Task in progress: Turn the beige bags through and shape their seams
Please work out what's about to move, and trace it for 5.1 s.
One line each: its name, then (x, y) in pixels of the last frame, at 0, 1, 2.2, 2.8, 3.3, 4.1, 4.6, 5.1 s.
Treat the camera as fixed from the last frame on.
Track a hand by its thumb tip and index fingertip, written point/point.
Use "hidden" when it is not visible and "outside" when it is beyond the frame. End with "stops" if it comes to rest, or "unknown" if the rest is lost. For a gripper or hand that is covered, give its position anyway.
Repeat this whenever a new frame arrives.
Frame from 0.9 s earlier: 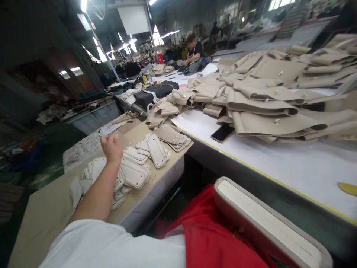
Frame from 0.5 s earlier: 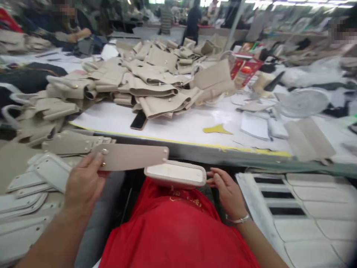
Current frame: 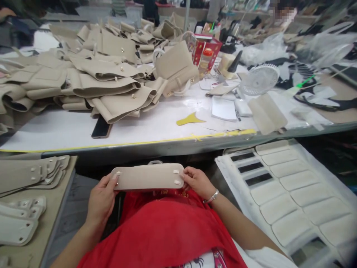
beige leather bag: (152, 191) (153, 192) (154, 192) (159, 190) stops
left hand: (119, 174)/(119, 170) (172, 184)/(170, 161) (180, 186)/(178, 164) (116, 175)/(114, 181) (116, 174)/(115, 182) (110, 173)/(112, 180) (116, 174)/(115, 181) (119, 175)/(114, 181)
right hand: (180, 175)/(182, 178) (180, 171)/(185, 176) (181, 170)/(186, 177) (175, 170)/(182, 178) (172, 169)/(180, 177) stops

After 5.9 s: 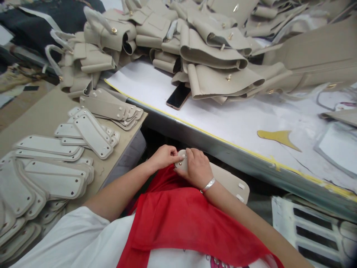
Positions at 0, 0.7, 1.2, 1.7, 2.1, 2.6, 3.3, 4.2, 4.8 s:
left hand: (183, 159)/(176, 160) (183, 157)/(176, 160) (182, 156)/(175, 159) (182, 159)/(175, 156) (199, 184)/(209, 158) (200, 183)/(206, 161) (204, 187)/(207, 160) (200, 168)/(200, 160) (201, 166)/(200, 159)
right hand: (176, 168)/(186, 151) (178, 169)/(188, 150) (178, 166)/(186, 151) (192, 180)/(198, 154) (202, 183)/(210, 162) (213, 193)/(221, 167) (216, 191)/(222, 169) (223, 178)/(221, 171) (234, 184)/(232, 179)

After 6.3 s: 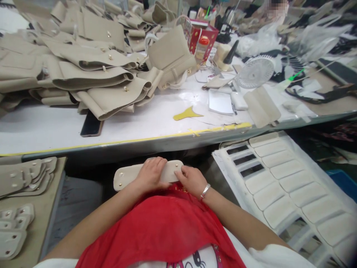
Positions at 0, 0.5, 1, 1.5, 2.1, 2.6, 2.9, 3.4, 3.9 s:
beige leather bag: hidden hidden hidden hidden hidden (157, 184) (154, 185) (150, 188) (152, 188)
left hand: (170, 184)/(168, 164) (169, 184)/(166, 163) (178, 180)/(176, 160) (179, 181)/(175, 163) (177, 166)/(176, 163) (171, 165)/(174, 162) (171, 164)/(174, 163) (136, 177)/(141, 167) (124, 180)/(128, 168)
right hand: (175, 172)/(181, 180) (181, 168)/(185, 173) (182, 167)/(186, 172) (182, 168)/(186, 172) (181, 167)/(183, 166) (180, 167)/(183, 167) (179, 167)/(182, 167) (158, 169)/(163, 166) (161, 174)/(164, 162)

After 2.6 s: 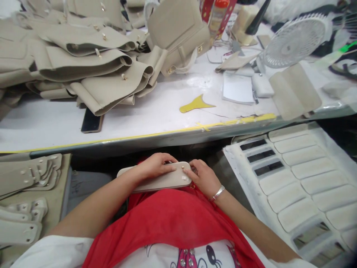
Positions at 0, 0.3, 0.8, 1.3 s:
beige leather bag: (159, 189) (156, 189) (152, 192) (154, 191)
left hand: (175, 168)/(178, 164) (175, 168)/(178, 164) (136, 181)/(142, 168) (124, 183)/(129, 168)
right hand: (185, 169)/(189, 170) (184, 170)/(188, 170) (160, 172)/(166, 167) (163, 177)/(167, 163)

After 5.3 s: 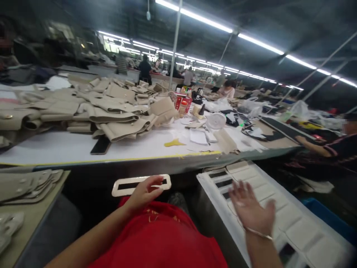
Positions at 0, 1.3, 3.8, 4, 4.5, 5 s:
slotted wooden bag form: (141, 185) (138, 174) stops
beige leather bag with gold clasp: hidden hidden (150, 139) (153, 141) (156, 146) (152, 116)
left hand: (162, 188)/(163, 178) (85, 201)/(85, 204) unknown

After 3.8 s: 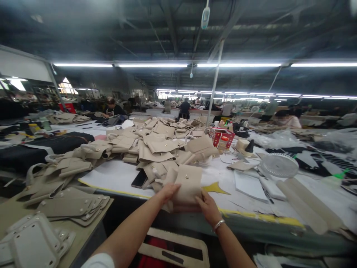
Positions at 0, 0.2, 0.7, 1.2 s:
beige leather bag with gold clasp: (184, 188) (187, 190) (191, 197) (189, 163)
right hand: (195, 196)/(193, 188) (197, 206)/(192, 194) (207, 215)/(196, 212) (171, 222)/(166, 209)

